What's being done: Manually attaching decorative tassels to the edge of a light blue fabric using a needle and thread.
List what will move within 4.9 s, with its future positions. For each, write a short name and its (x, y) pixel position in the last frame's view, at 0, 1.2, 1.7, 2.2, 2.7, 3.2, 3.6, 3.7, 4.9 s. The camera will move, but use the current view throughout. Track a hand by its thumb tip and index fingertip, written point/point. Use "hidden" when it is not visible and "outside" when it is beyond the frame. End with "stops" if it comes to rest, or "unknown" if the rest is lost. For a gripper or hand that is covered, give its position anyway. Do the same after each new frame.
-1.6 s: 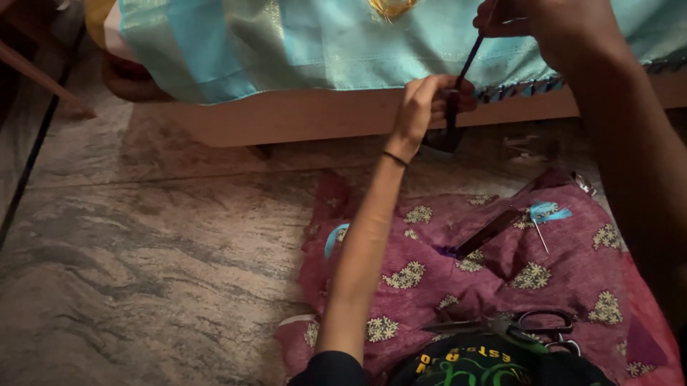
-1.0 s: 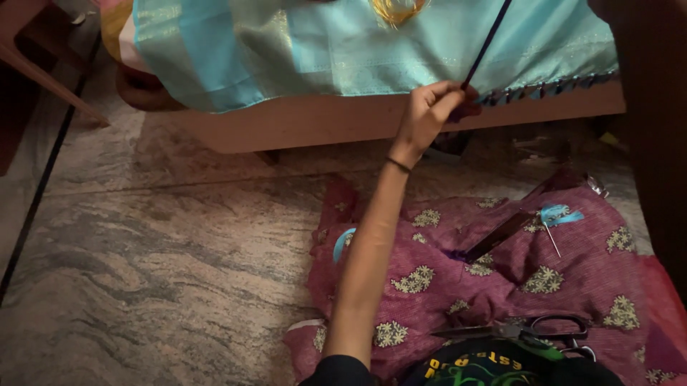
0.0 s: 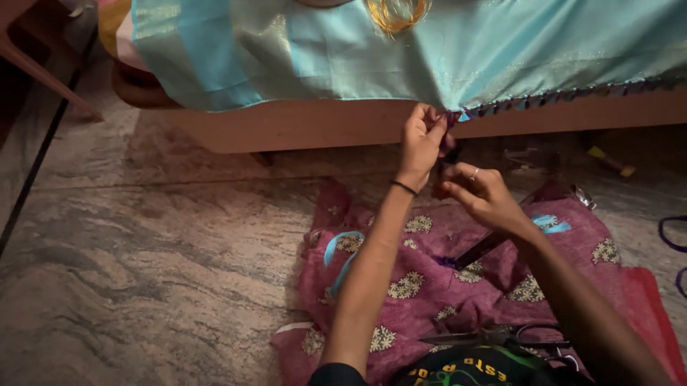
purple thread bundle: (449, 145) (449, 135) (454, 127) (464, 151) (474, 143) (471, 140) (455, 142) (452, 142) (450, 134)
left hand: (446, 115)/(436, 119) (443, 130)/(438, 132) (441, 112)/(444, 111) (446, 105)/(455, 127) (458, 118)/(462, 119) (453, 118)/(456, 117) (448, 121)/(456, 121) (448, 120)/(457, 121) (443, 126)/(448, 130)
right hand: (446, 188)/(441, 185) (452, 112)/(447, 123) (456, 126)/(447, 125) (484, 142)/(461, 146) (496, 156)/(469, 159) (485, 162)/(468, 164) (460, 175)/(447, 176) (454, 179)/(443, 181) (456, 117)/(453, 118)

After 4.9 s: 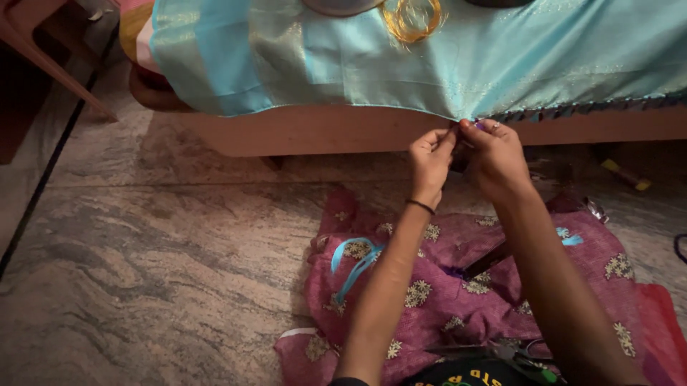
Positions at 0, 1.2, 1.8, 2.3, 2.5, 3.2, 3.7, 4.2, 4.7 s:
purple thread bundle: (460, 139) (459, 137) (451, 158) (452, 161) (459, 141) (458, 137) (451, 150) (449, 144) (452, 134)
needle with light blue thread: (567, 237) (567, 237) (567, 237) (567, 237) (567, 237) (567, 237) (567, 237) (563, 230) (569, 222)
left hand: (453, 131)/(459, 136) (463, 116)/(464, 128) (458, 113)/(464, 122) (459, 113)/(465, 122) (461, 111)/(467, 121) (463, 110)/(469, 120) (458, 109)/(462, 120) stops
right hand: (468, 123)/(464, 123) (460, 142)/(451, 141) (445, 186)/(434, 182) (445, 226)/(435, 222) (484, 254)/(478, 256) (499, 292)/(504, 286) (510, 268)/(529, 236) (540, 265)/(537, 253) (556, 223)/(550, 218)

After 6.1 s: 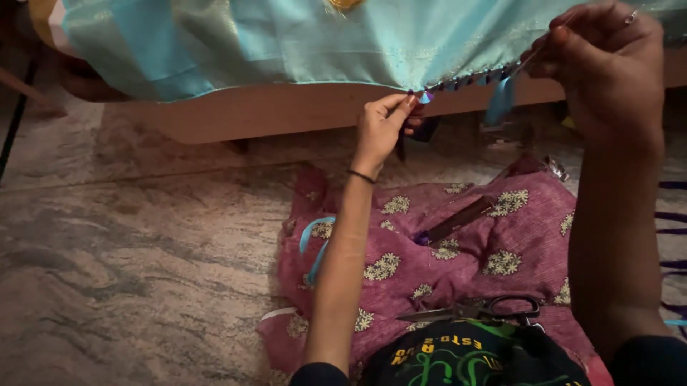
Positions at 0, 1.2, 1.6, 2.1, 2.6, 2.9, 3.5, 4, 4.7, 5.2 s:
purple thread bundle: (403, 131) (428, 119) (429, 121) (431, 122) (428, 132) (435, 128) (436, 129) (428, 136) stops
needle with light blue thread: (507, 90) (464, 102) (459, 106) (447, 110) (447, 112) (449, 115) (448, 116) (442, 118) stops
left hand: (410, 97)/(420, 100) (429, 108)/(430, 108) (432, 105)/(430, 104) (434, 104)/(436, 107) (437, 107)/(439, 111) (439, 109)/(447, 115) (440, 114)/(444, 117) (436, 114)/(442, 123) stops
right hand: (561, 32)/(560, 34) (439, 114)/(436, 107) (437, 112)/(437, 108) (434, 111)/(437, 108) (437, 110)/(437, 108) (439, 110)/(440, 114) (443, 118)/(443, 116) (439, 120)/(440, 119) (436, 123)/(436, 120) (433, 123)/(437, 131)

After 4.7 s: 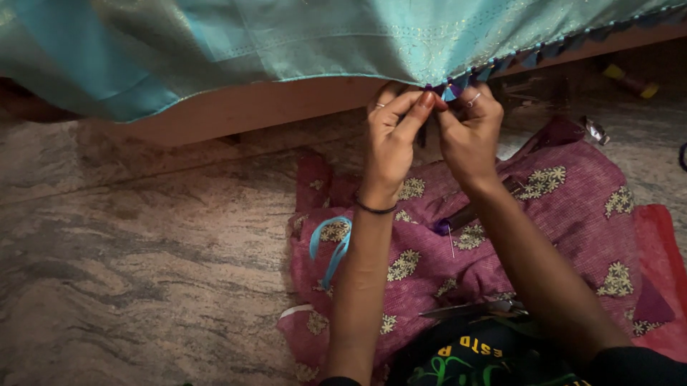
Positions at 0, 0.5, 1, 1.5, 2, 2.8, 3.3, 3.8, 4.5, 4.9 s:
purple thread bundle: (424, 124) (426, 123) (428, 120) (427, 123) (430, 124) (423, 111) (420, 102) (449, 98) (457, 91) (424, 114)
needle with light blue thread: (442, 96) (442, 98) (443, 98) (443, 96) (440, 84) (429, 95) (418, 77) (461, 77) (465, 71) (446, 91)
left hand: (430, 97)/(441, 105) (430, 96)/(441, 106) (431, 97)/(442, 106) (432, 97)/(444, 105) (437, 97)/(442, 104) (429, 109)/(434, 95) (428, 101)/(433, 91) (439, 108)/(443, 99) (438, 108)/(452, 91) (438, 109)/(445, 96)
right hand: (436, 102)/(436, 98) (434, 101)/(438, 110) (434, 104)/(431, 100) (434, 102)/(431, 100) (445, 99)/(451, 97) (437, 95)/(434, 89) (434, 64)/(423, 55) (469, 42)/(472, 30) (477, 23)/(471, 28) (454, 57)/(437, 48)

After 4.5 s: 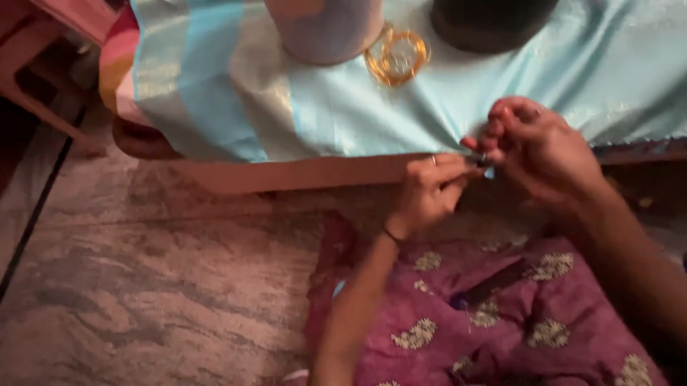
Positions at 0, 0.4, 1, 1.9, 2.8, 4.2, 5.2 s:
purple thread bundle: (480, 164) (450, 179) (442, 189) (437, 183) (437, 195) (447, 201) (463, 177)
needle with light blue thread: (488, 150) (474, 163) (455, 163) hidden (436, 180) (448, 168) (451, 162)
left hand: (463, 176)/(475, 164) (463, 177)/(469, 166) (444, 172)/(462, 164) (442, 164)/(456, 162) (428, 176)/(447, 177) (446, 153)/(449, 160) (444, 154)/(446, 163)
right hand: (501, 118)/(495, 120) (482, 140)/(469, 131) (474, 119)/(459, 120) unknown

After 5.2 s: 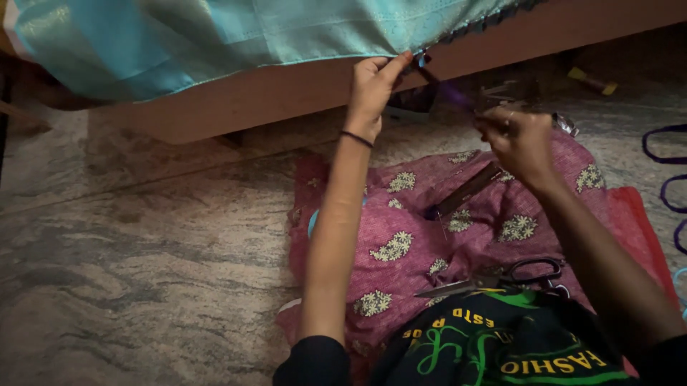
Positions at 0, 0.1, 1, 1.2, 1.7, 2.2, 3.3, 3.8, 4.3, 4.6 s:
purple thread bundle: (432, 79) (420, 79) (415, 98) (413, 86) (414, 83) (422, 82) (411, 83) (418, 92) (413, 93) (419, 76)
needle with light blue thread: (416, 62) (416, 62) (403, 64) (403, 65) (416, 70) hidden (406, 75) (412, 75) (413, 78) (413, 81)
dark brown comb: (468, 190) (468, 190) (468, 190) (468, 190) (468, 190) (455, 203) (434, 53) (477, 98) (460, 70) (458, 76)
left hand: (408, 54)/(412, 65) (408, 55)/(411, 68) (406, 71)/(410, 65) (405, 72)/(409, 65) (401, 63)/(411, 66) (420, 60)/(428, 67) (403, 49)/(418, 51) (405, 52)/(409, 58) (415, 64)/(424, 63) (413, 64)/(422, 68)
right hand: (483, 124)/(478, 118) (481, 128)/(478, 121) (438, 137)/(425, 125) (420, 76)/(414, 64) (417, 81)/(409, 82) (459, 185)/(453, 181) (475, 54)/(462, 54) (469, 95)/(461, 88) (479, 70)/(465, 64) (479, 86)/(460, 79)

